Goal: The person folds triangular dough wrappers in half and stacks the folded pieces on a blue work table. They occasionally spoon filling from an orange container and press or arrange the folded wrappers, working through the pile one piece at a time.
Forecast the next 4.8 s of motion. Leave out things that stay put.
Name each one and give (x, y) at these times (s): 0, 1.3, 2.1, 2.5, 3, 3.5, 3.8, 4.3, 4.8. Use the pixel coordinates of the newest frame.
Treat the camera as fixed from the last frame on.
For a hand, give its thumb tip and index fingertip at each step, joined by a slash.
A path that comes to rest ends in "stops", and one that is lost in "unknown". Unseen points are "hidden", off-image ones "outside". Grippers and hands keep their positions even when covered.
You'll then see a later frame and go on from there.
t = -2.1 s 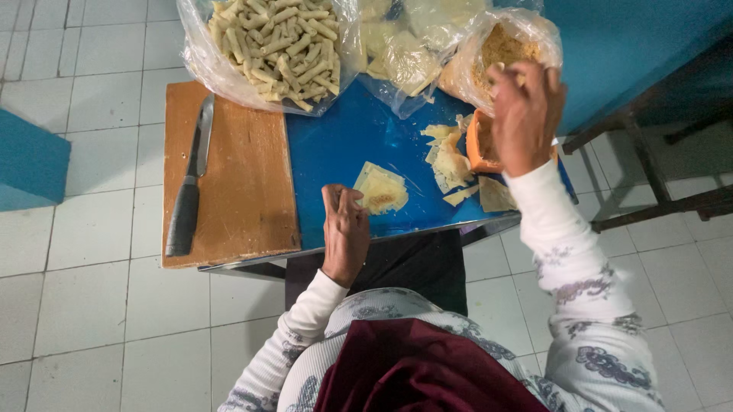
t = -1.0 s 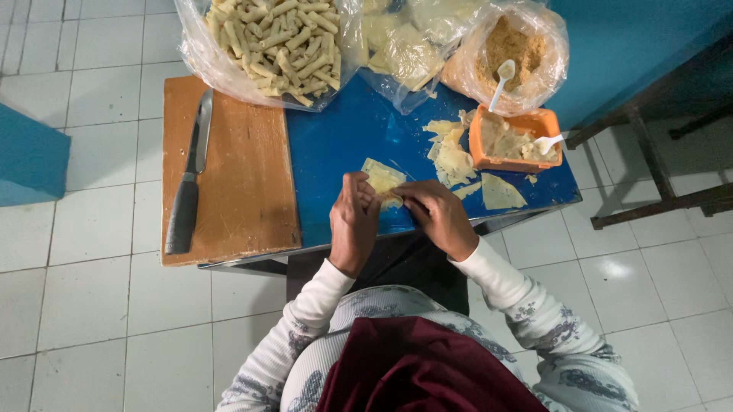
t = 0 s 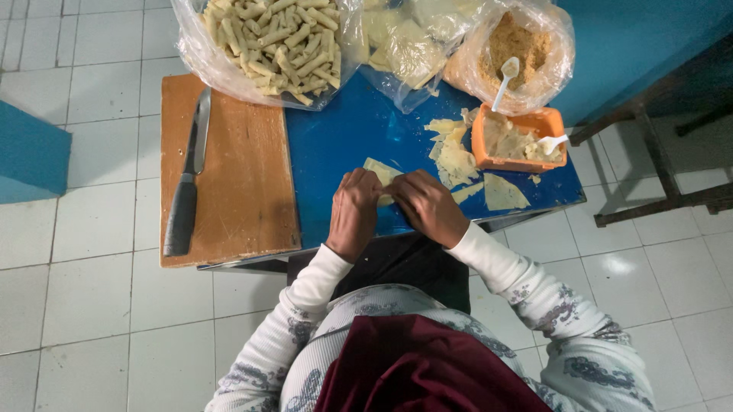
thin dough wrapper: (384, 183) (382, 182) (378, 176) (376, 177) (377, 167) (396, 154) hidden hidden hidden
left hand: (379, 184)/(374, 190) (376, 193)/(382, 187) (374, 213)/(376, 191) (379, 216)/(379, 192) (377, 214)/(380, 192) (380, 213)/(379, 192) (380, 213)/(376, 196) (362, 203)/(351, 188) (363, 203)/(351, 195)
right hand: (394, 198)/(387, 189) (392, 191)/(390, 181) (394, 181)/(374, 157) (380, 179)/(375, 172) (380, 168)/(376, 164) (399, 151)/(388, 146) (398, 12)/outside (544, 70)/(536, 68) (505, 97)/(517, 73)

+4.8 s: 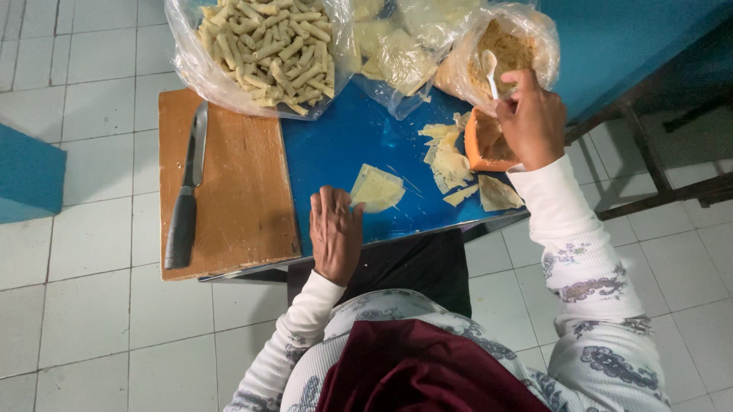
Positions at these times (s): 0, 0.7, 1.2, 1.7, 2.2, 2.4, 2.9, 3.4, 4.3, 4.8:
white plastic spoon: (493, 78) (513, 94) (463, 117) (397, 188) (402, 188) (424, 162) (510, 73) stops
left hand: (361, 209)/(349, 202) (361, 206)/(354, 206) (358, 205)/(352, 198) (359, 202)/(349, 195) (363, 199)/(355, 190) (365, 201)/(357, 192) (369, 208)/(365, 192) (372, 213)/(369, 193) (371, 192)/(370, 195) (375, 200)/(374, 195)
right hand: (496, 101)/(506, 77) (538, 101)/(531, 94) (500, 132)/(488, 123) (423, 184)/(418, 180) (440, 187)/(427, 180) (464, 166)/(456, 161) (451, 140)/(443, 130) (405, 190)/(400, 184) (386, 182)/(387, 178) (386, 199)/(384, 186)

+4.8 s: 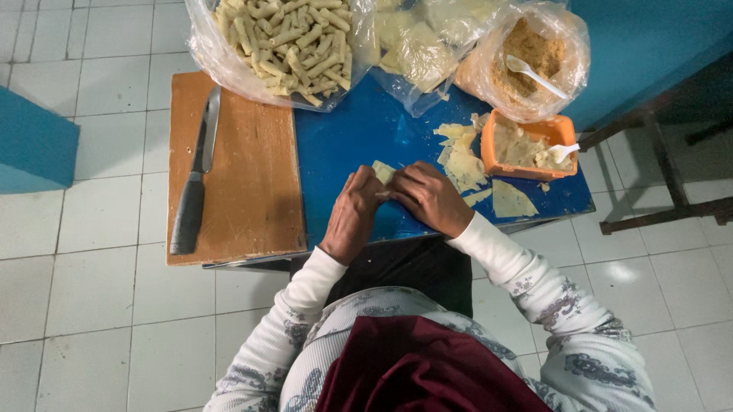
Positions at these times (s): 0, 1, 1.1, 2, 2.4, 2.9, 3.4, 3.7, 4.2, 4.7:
white plastic spoon: (533, 76) (533, 76) (533, 76) (533, 76) (533, 76) (533, 75) (537, 71) (537, 91) (537, 89) (433, 154)
thin dough wrapper: (384, 182) (384, 177) (383, 176) (383, 171) (345, 48) hidden hidden hidden hidden hidden
thin dough wrapper: hidden hidden hidden (387, 183) (387, 183) (406, 169) (384, 192) stops
left hand: (384, 197)/(383, 192) (380, 183)/(380, 181) (378, 184)/(380, 180) (370, 191)/(363, 187) (366, 186)/(364, 185) (396, 173)/(392, 163) (367, 195)/(364, 171) (363, 199)/(364, 172) (361, 203)/(358, 174) (358, 205)/(352, 176)
right hand: (395, 196)/(394, 183) (395, 185)/(393, 173) (396, 188)/(392, 176) (388, 173)/(383, 165) (399, 35)/(372, 31) (556, 73)/(559, 72) (556, 87)/(559, 88) (554, 100)/(555, 103) (555, 96)/(554, 93) (458, 159)/(449, 157)

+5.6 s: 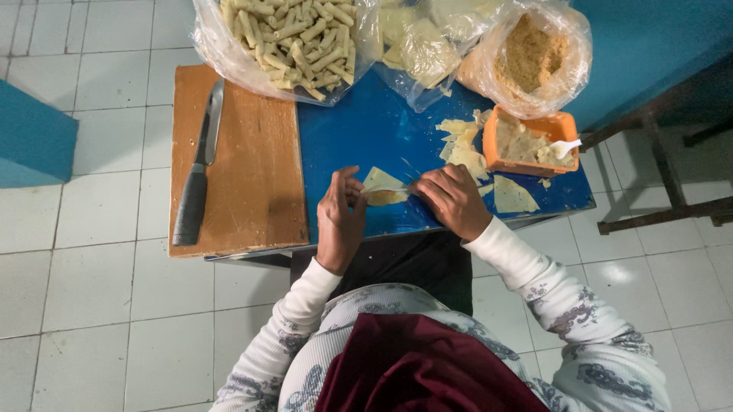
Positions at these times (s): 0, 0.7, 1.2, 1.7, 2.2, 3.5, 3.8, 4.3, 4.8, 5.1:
white plastic spoon: (401, 190) (524, 76) stops
left hand: (364, 193)/(356, 170) (379, 209)/(373, 179) (379, 204)/(373, 180) (383, 209)/(375, 181) (383, 209)/(377, 183) (375, 186)/(378, 186) (381, 198)/(379, 191) (381, 189)/(377, 186) (378, 192)/(378, 179) (377, 180)/(376, 174)
right hand: (421, 189)/(417, 186) (507, 102)/(495, 97) (410, 199)/(412, 185) (408, 191)/(405, 181) (406, 205)/(396, 173) (391, 184)/(391, 181) (391, 192)/(391, 180) (386, 187)/(388, 180) (388, 183)/(389, 175) (395, 183)/(389, 173)

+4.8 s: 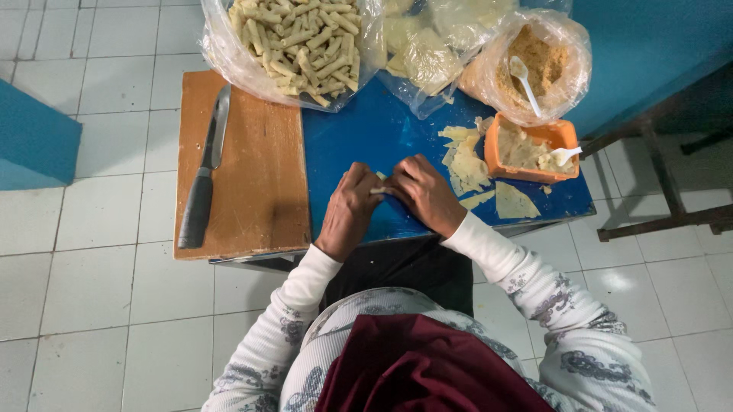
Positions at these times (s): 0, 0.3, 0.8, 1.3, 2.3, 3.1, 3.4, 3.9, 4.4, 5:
thin dough wrapper: (380, 187) (378, 182) (377, 173) (373, 178) (390, 191) (396, 196) (396, 196) (399, 199) stops
left hand: (380, 197)/(380, 184) (379, 185)/(379, 180) (369, 178)/(371, 168) (353, 192)/(352, 164) (382, 197)/(381, 182) (391, 200)/(390, 192) (389, 199)/(389, 191) (395, 203)/(393, 194) stops
right hand: (390, 188)/(391, 180) (397, 188)/(391, 178) (398, 183)/(386, 168) (383, 181)/(379, 172) (397, 200)/(398, 183) (518, 177)/(519, 173) (507, 181)/(506, 169) (409, 214)/(403, 189) (408, 215)/(415, 193) (405, 212)/(412, 185)

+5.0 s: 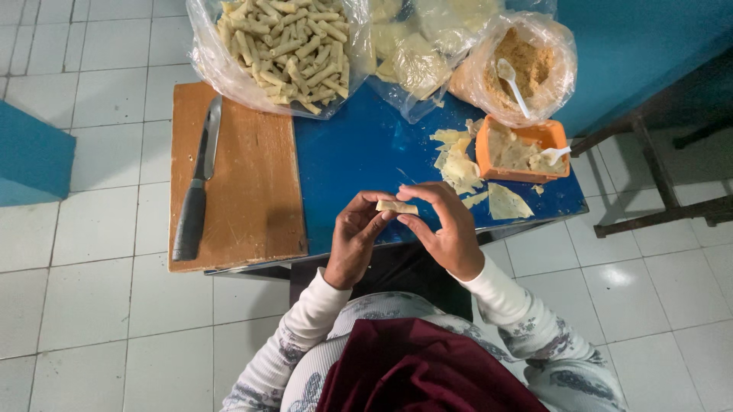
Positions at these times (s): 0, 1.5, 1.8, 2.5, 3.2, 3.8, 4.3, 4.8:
stack of dough wrappers: hidden hidden hidden (391, 17) (404, 179) (367, 198) (353, 186) (353, 184)
small stack of dough wrappers: hidden hidden hidden hidden (425, 156) (412, 167) (377, 178) (370, 192)
left hand: (390, 212)/(390, 199) (369, 209)/(368, 208) (368, 216)/(368, 212) (369, 214)/(366, 211) (392, 184)/(394, 181) (347, 205)/(335, 182) (360, 198)/(360, 198) (369, 205)/(368, 200)
right hand: (400, 215)/(406, 189) (386, 25)/outside (373, 41)/outside outside (433, 167)/(422, 153) (427, 163)/(420, 149) (392, 182)/(403, 160) (382, 192)/(377, 186)

